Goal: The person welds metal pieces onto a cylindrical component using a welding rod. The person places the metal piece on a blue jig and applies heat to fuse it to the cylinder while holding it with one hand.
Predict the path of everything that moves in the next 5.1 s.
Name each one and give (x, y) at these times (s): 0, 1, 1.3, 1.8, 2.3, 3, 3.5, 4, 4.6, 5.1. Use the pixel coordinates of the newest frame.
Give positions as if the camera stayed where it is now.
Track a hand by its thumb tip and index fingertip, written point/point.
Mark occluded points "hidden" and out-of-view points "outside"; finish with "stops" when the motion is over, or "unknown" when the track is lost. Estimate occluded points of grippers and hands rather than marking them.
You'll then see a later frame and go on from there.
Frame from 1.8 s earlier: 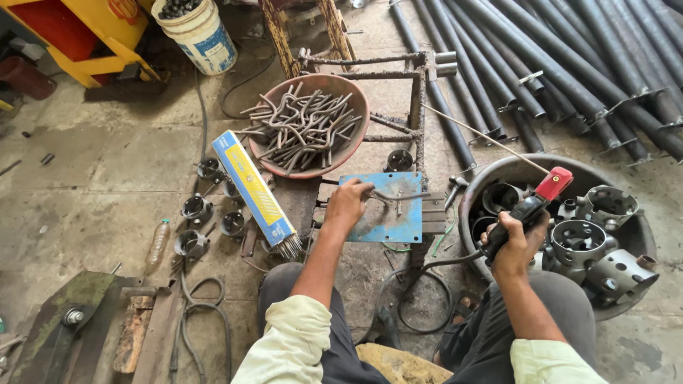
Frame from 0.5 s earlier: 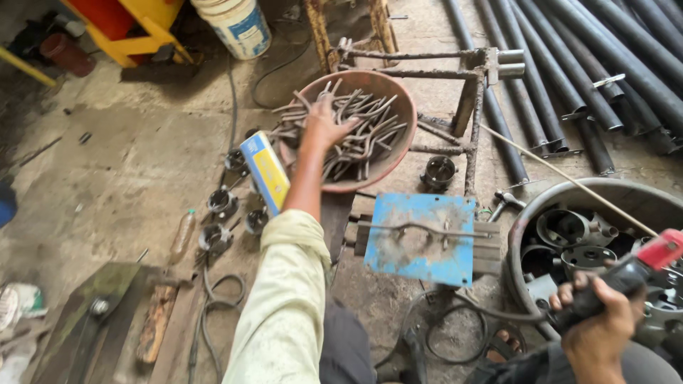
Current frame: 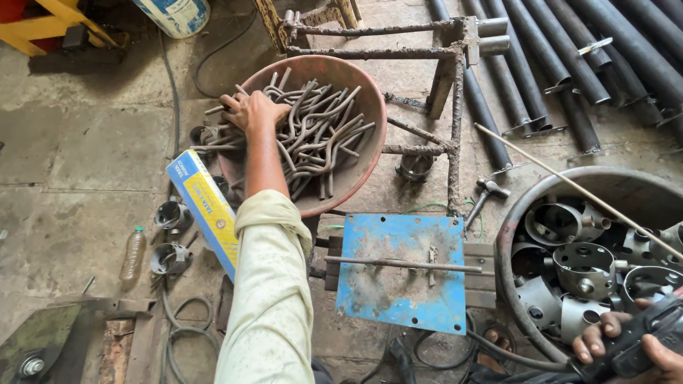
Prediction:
red and black electrode holder with welding rod: (646, 336) (592, 321) (587, 331) (636, 349) (635, 354) outside outside outside (644, 375) (624, 375)
perforated steel cylinder: hidden hidden hidden hidden hidden outside (558, 325) (640, 330) (382, 279) (392, 282)
bent steel rod: (401, 263) (401, 263) (401, 263) (401, 263) (401, 263) (411, 277) (401, 272) stops
bunch of bent steel rods: (293, 133) (299, 163) (300, 170) (298, 180) (313, 162) (302, 163) stops
left hand: (291, 109)/(261, 101) (297, 157)/(296, 140) (319, 180)/(325, 160) (348, 174)/(361, 145) (325, 200)/(322, 178) (419, 282)/(432, 271) (592, 347)/(608, 327) (561, 295)/(559, 283) (337, 234)/(371, 226) (358, 269)/(339, 216)
right hand: (667, 335)/(643, 303) (566, 339)/(589, 302) (554, 347)/(585, 311) (595, 350)/(645, 333) (596, 364)/(624, 329) outside outside outside outside/(648, 354) outside/(617, 357)

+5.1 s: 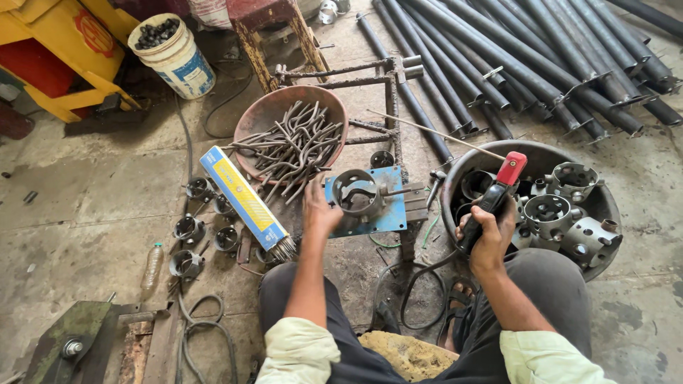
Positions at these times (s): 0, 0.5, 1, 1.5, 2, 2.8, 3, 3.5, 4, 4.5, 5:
red and black electrode holder with welding rod: (493, 199) (505, 204) (507, 205) (518, 212) (514, 215) (495, 282) (489, 281) (498, 221) (500, 216) (492, 229) (482, 227)
perforated steel cylinder: (356, 194) (356, 193) (366, 187) (362, 182) (360, 181) (358, 181) (356, 181) (355, 182) (354, 181) stops
blue square jig plate: (371, 207) (371, 207) (378, 204) (373, 203) (367, 202) (365, 201) (365, 201) (368, 199) (362, 199) stops
bent steel rod: (365, 194) (365, 194) (368, 190) (385, 189) (382, 194) (383, 191) (383, 191) (383, 183) (380, 185) stops
left hand: (337, 212)/(318, 175) (356, 219)/(340, 171) (370, 212)/(344, 166) (358, 205)/(345, 160) (352, 206)/(347, 160) (353, 206)/(341, 157) (352, 206)/(340, 157) (362, 204)/(335, 159) (356, 199)/(334, 158) stops
right hand: (476, 209)/(490, 194) (491, 213)/(500, 200) (488, 218)/(502, 199) (500, 225)/(514, 205) (483, 238)/(538, 206) (463, 305)/(513, 268) (457, 308)/(504, 273) (465, 254)/(512, 211) (473, 251)/(515, 204) (471, 267)/(506, 217) (462, 263)/(495, 215)

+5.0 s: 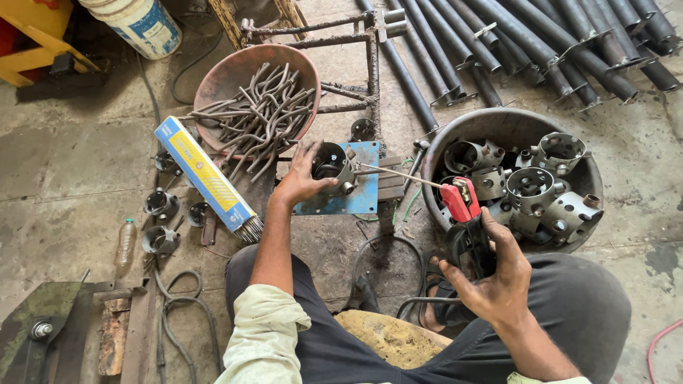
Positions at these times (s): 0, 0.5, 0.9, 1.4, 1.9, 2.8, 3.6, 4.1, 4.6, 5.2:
red and black electrode holder with welding rod: (470, 224) (471, 220) (473, 232) (471, 236) (471, 235) (471, 235) (466, 234) (466, 234) (485, 229) (469, 231)
right hand: (446, 262)/(483, 212) (450, 259)/(486, 209) (452, 270)/(490, 220) (450, 273)/(488, 223) (448, 273)/(484, 220) (448, 272)/(487, 221) (443, 271)/(480, 221) (443, 270)/(480, 221) (458, 265)/(502, 218) (446, 270)/(484, 219)

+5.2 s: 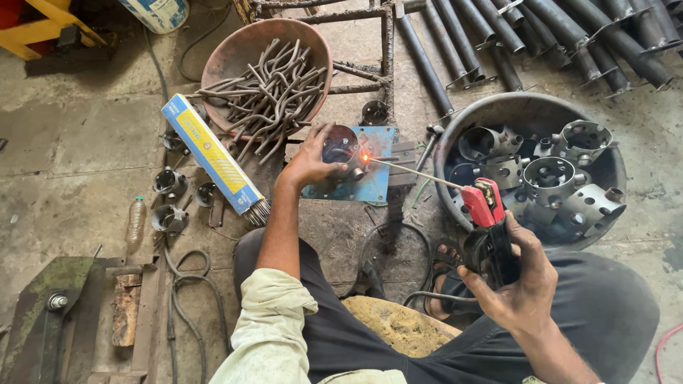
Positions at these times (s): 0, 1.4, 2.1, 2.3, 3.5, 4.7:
red and black electrode holder with welding rod: (492, 227) (534, 219) (530, 217) (525, 220) (423, 169) (426, 157)
bent steel rod: (378, 159) (378, 147) (374, 178) (377, 171) (380, 160) (380, 155)
left hand: (345, 174)/(331, 119) (352, 167)/(319, 125) (344, 178)/(328, 123) (352, 175)/(323, 126) (358, 171)/(330, 125) (360, 171)/(327, 127)
right hand: (465, 266)/(509, 215) (494, 250)/(558, 207) (493, 250)/(552, 205) (490, 252)/(548, 209) (435, 162)/(420, 158) (434, 151)/(426, 143)

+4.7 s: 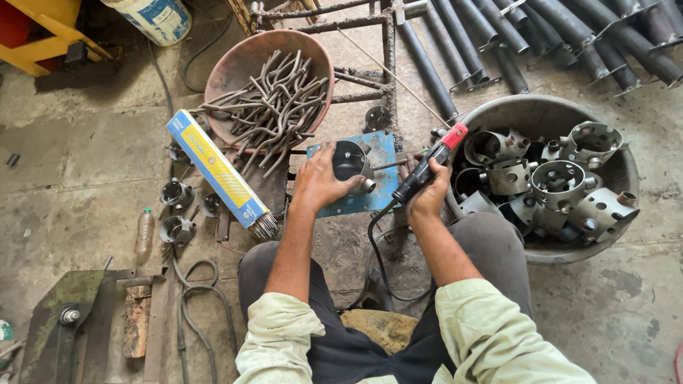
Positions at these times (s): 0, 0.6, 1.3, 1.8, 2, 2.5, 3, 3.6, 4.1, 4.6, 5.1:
red and black electrode holder with welding rod: (429, 166) (514, 249) (469, 275) (474, 276) (472, 276) (472, 274) (482, 273) (477, 269) stops
left hand: (362, 183)/(328, 139) (356, 184)/(328, 136) (356, 186)/(328, 135) (355, 184)/(326, 135) (354, 183)/(326, 135) (340, 182)/(330, 138) (350, 184)/(324, 142) stops
right hand: (436, 161)/(429, 152) (477, 276)/(537, 230) (443, 304)/(489, 259) (447, 306)/(496, 258) (446, 305)/(495, 258) (445, 303)/(495, 256) (449, 301)/(501, 255) stops

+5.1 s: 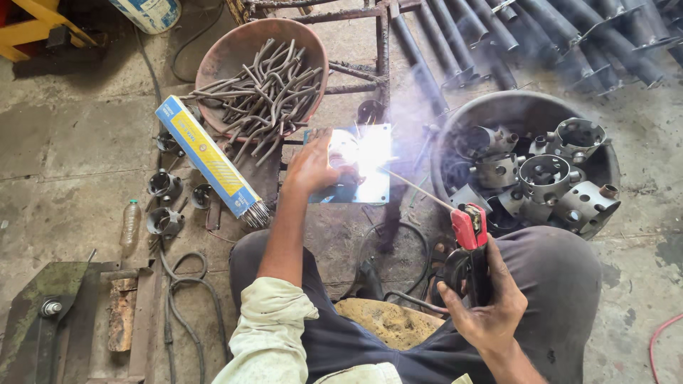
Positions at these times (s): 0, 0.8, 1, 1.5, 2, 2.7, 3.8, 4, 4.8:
red and black electrode holder with welding rod: (473, 253) (475, 254) (475, 254) (473, 253) (481, 253) (476, 250) (493, 248) (492, 246) (506, 250)
bent steel rod: (379, 161) (379, 161) (379, 161) (379, 161) (379, 161) (379, 161) (379, 161) (379, 161) (342, 143)
right hand: (445, 283)/(493, 235) (445, 282)/(493, 237) (445, 283)/(494, 237) (444, 281)/(492, 235) (449, 279)/(498, 234) (444, 276)/(492, 232) (458, 274)/(510, 232) (459, 273)/(510, 232) (468, 272)/(527, 237)

